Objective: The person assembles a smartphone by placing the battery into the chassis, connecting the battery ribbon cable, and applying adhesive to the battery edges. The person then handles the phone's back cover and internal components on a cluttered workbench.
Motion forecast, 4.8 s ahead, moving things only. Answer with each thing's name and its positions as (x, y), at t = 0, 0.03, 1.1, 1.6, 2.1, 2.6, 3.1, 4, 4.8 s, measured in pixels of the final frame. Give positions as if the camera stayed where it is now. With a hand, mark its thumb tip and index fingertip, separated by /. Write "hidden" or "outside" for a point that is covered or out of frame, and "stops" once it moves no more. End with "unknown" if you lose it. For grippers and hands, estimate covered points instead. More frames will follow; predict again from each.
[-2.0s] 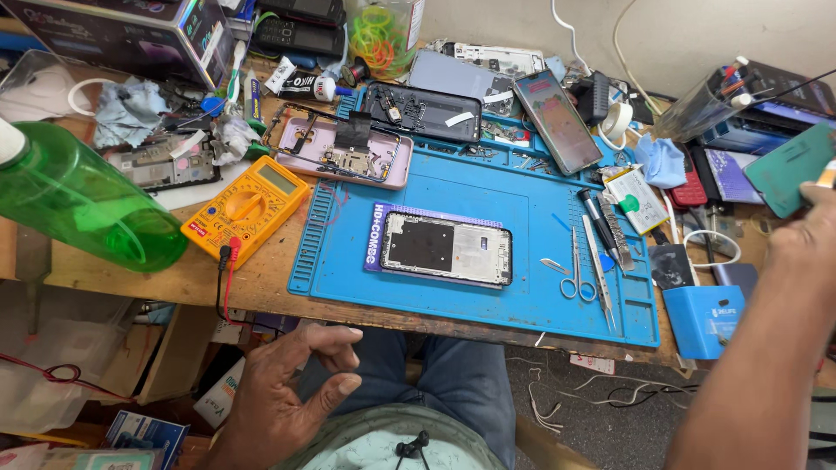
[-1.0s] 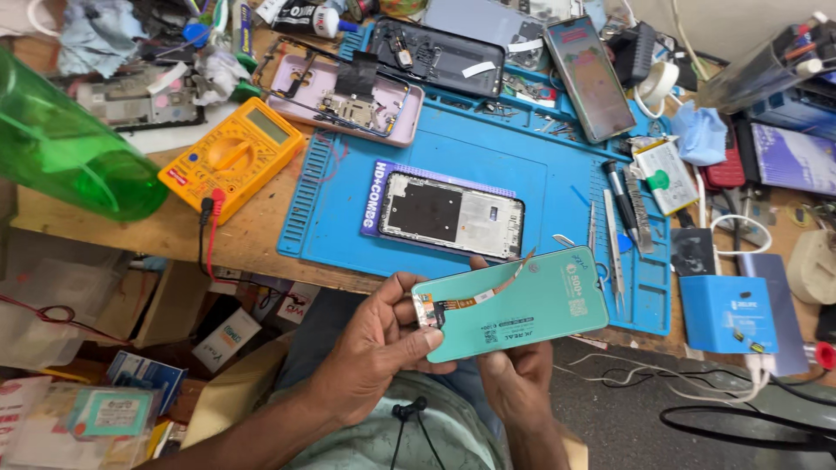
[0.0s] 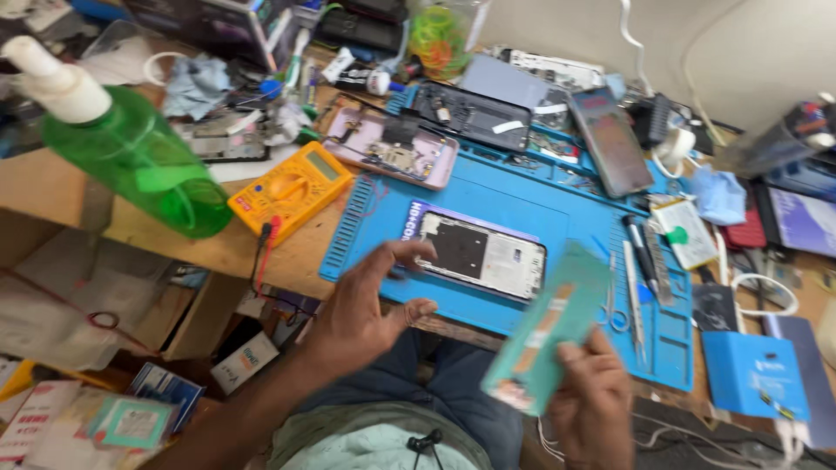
phone display panel with green backing: (549, 329) (564, 330) (692, 273) (500, 227) (494, 328) (494, 328) (494, 328) (494, 328) (487, 244)
phone chassis with circuit board: (481, 257) (481, 257) (502, 250) (482, 304) (462, 232) (561, 217) (565, 222) (464, 223) (389, 213)
left hand: (435, 307)/(431, 250) (424, 304)/(418, 235) (470, 279)/(461, 136) (373, 318)/(357, 128) (398, 200)/(382, 93) (506, 240)/(487, 223) (525, 240)/(517, 233) (380, 213)/(455, 214) (291, 210)/(394, 201)
right hand: (565, 341)/(560, 305) (587, 336)/(577, 303) (703, 281)/(692, 265) (516, 245)/(506, 225) (494, 313)/(533, 194) (568, 302)/(543, 240) (549, 316)/(559, 221) (458, 315)/(558, 214) (508, 296)/(539, 227)

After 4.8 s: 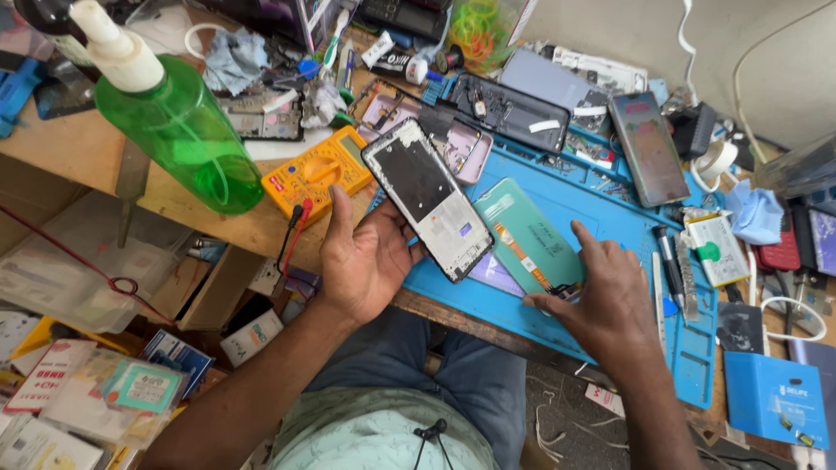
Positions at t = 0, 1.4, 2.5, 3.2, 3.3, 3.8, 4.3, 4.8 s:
phone display panel with green backing: (528, 240) (609, 255) (539, 231) (535, 222) (530, 220) (516, 210) (512, 211) (506, 210)
phone chassis with circuit board: (427, 200) (456, 217) (490, 212) (510, 225) (514, 219) (512, 216) stops
left hand: (328, 186)/(431, 188) (371, 199)/(454, 209) (423, 205)/(501, 207) (476, 206)/(524, 210) (475, 210)/(524, 211) (470, 201)/(530, 210) (484, 214)/(520, 211) (488, 224)/(510, 198)
right hand: (533, 299)/(574, 232) (591, 312)/(627, 244) (530, 282)/(584, 193) (525, 259)/(561, 174) (523, 263)/(556, 179) (516, 250)/(548, 166) (512, 250)/(543, 171) (505, 248)/(535, 172)

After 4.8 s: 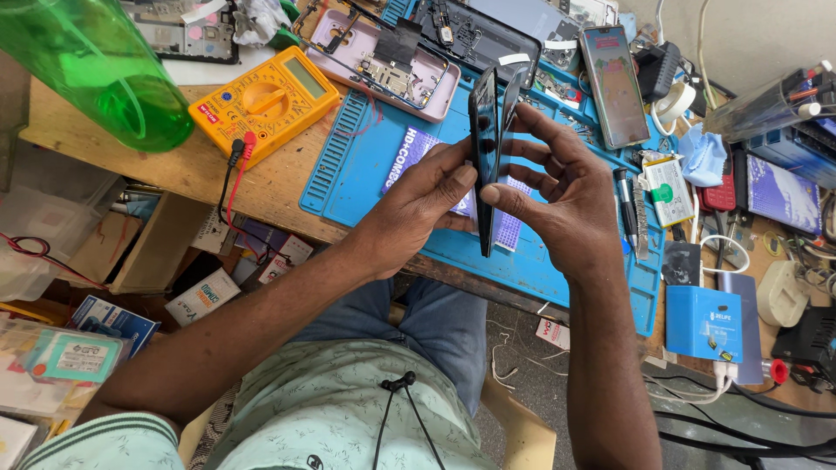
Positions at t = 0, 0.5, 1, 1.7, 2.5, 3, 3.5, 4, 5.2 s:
phone display panel with green backing: (504, 146) (498, 148) (497, 149) (498, 149) (500, 162) (488, 150) (480, 168) (481, 169) (535, 167)
phone chassis with circuit board: (485, 159) (481, 158) (480, 159) (482, 159) (486, 165) (485, 153) (479, 171) (479, 172) (535, 167)
left hand: (464, 168)/(486, 140) (464, 169)/(481, 134) (463, 169)/(481, 133) (467, 173)/(485, 137) (475, 177)/(489, 138) (442, 132)/(471, 116) (439, 135)/(465, 137) (441, 134)/(466, 139) (540, 137)/(544, 116)
right hand: (483, 196)/(517, 109) (478, 196)/(514, 110) (476, 200)/(514, 109) (473, 204)/(515, 110) (473, 207)/(515, 116) (523, 164)/(525, 119) (495, 233)/(511, 207) (500, 228)/(507, 212) (546, 195)/(563, 171)

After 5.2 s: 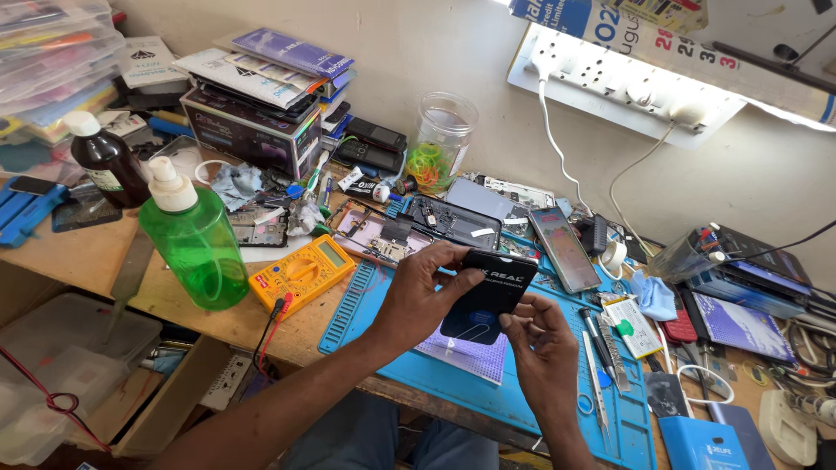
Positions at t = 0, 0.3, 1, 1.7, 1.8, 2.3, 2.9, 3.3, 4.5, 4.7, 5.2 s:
phone chassis with circuit board: (486, 298) (482, 299) (480, 299) (477, 295) (475, 285) (442, 306) (440, 316) (441, 317) (450, 322) (457, 320) (471, 331)
left hand: (478, 276)/(481, 263) (482, 277)/(483, 260) (481, 273)/(481, 260) (473, 252)/(475, 245) (467, 235)/(469, 231) (395, 263)/(408, 236) (405, 331)/(413, 304) (406, 339)/(413, 302) (417, 347)/(427, 320) (417, 346)/(427, 321) (437, 346)/(456, 331)
right hand: (502, 319)/(512, 300) (520, 298)/(529, 273) (518, 284)/(524, 269) (512, 286)/(526, 256) (500, 298)/(515, 268) (471, 340)/(462, 320) (468, 362)/(482, 299) (469, 360)/(483, 297) (458, 337)/(455, 321) (458, 344)/(454, 333) (504, 337)/(513, 312)

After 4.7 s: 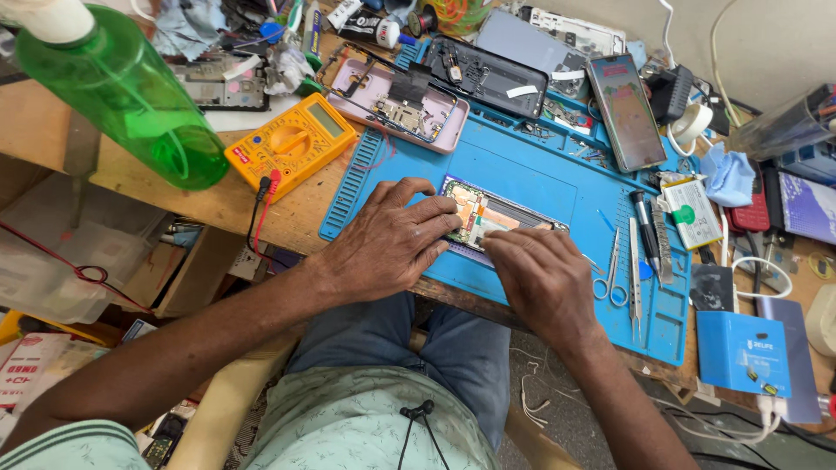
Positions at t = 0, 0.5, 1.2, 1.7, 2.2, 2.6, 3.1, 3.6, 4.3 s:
phone chassis with circuit board: (494, 223) (510, 236) (524, 249) (529, 259) (526, 246) (496, 239) (485, 224) stops
left hand: (444, 252)/(457, 223) (468, 253)/(491, 236) (506, 230)/(512, 233) (530, 252)/(530, 254) (505, 241)/(517, 223) (499, 217)/(505, 211) (447, 209)/(466, 204) (434, 229)/(467, 218) (437, 224)/(475, 211)
right hand: (493, 251)/(490, 239) (548, 242)/(563, 213) (580, 259)/(603, 239) (580, 258)/(602, 238) (576, 260)/(599, 241) (531, 246)/(535, 232) (505, 248)/(494, 229) (502, 250)/(490, 229) (500, 249)/(487, 229)

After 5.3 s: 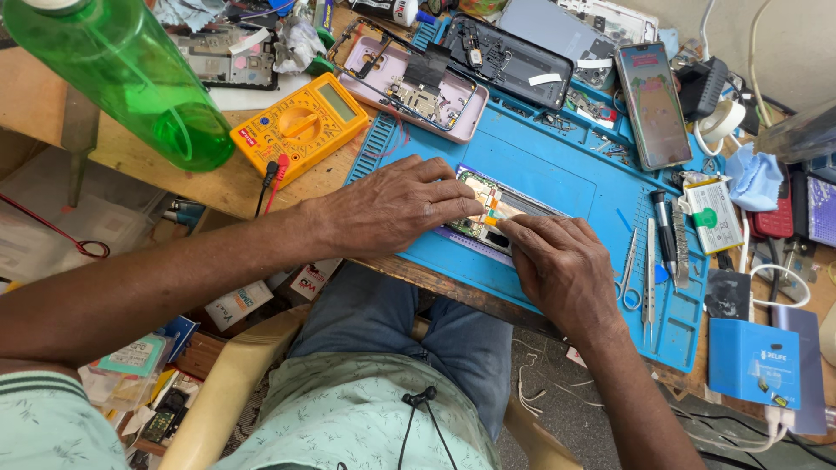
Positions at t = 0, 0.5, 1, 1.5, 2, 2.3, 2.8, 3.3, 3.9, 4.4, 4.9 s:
phone chassis with circuit board: (496, 215) (486, 212) (479, 210) (476, 210) (499, 229) (506, 226) (501, 240) (498, 238) (497, 223) (495, 220) (512, 228)
flat purple HD+Combo package: (473, 245) (473, 245) (473, 245) (473, 245) (473, 245) (473, 245) (531, 267) (538, 257) (538, 257) (538, 257) (502, 263)
left hand: (446, 220)/(482, 204) (439, 220)/(474, 205) (440, 220)/(475, 203) (433, 220)/(472, 204) (433, 224)/(461, 217) (433, 225)/(465, 207) (447, 213)/(477, 179) (439, 217)/(469, 186) (453, 245)/(481, 210) (451, 249)/(482, 214) (471, 268)/(500, 222)
right hand: (512, 243)/(500, 224) (507, 244)/(489, 219) (504, 244)/(483, 219) (506, 249)/(484, 227) (547, 235)/(533, 211) (554, 239)/(551, 203) (533, 230)/(524, 210) (496, 212)/(485, 200) (518, 207)/(516, 194) (494, 265)/(506, 262) (529, 262)/(526, 235)

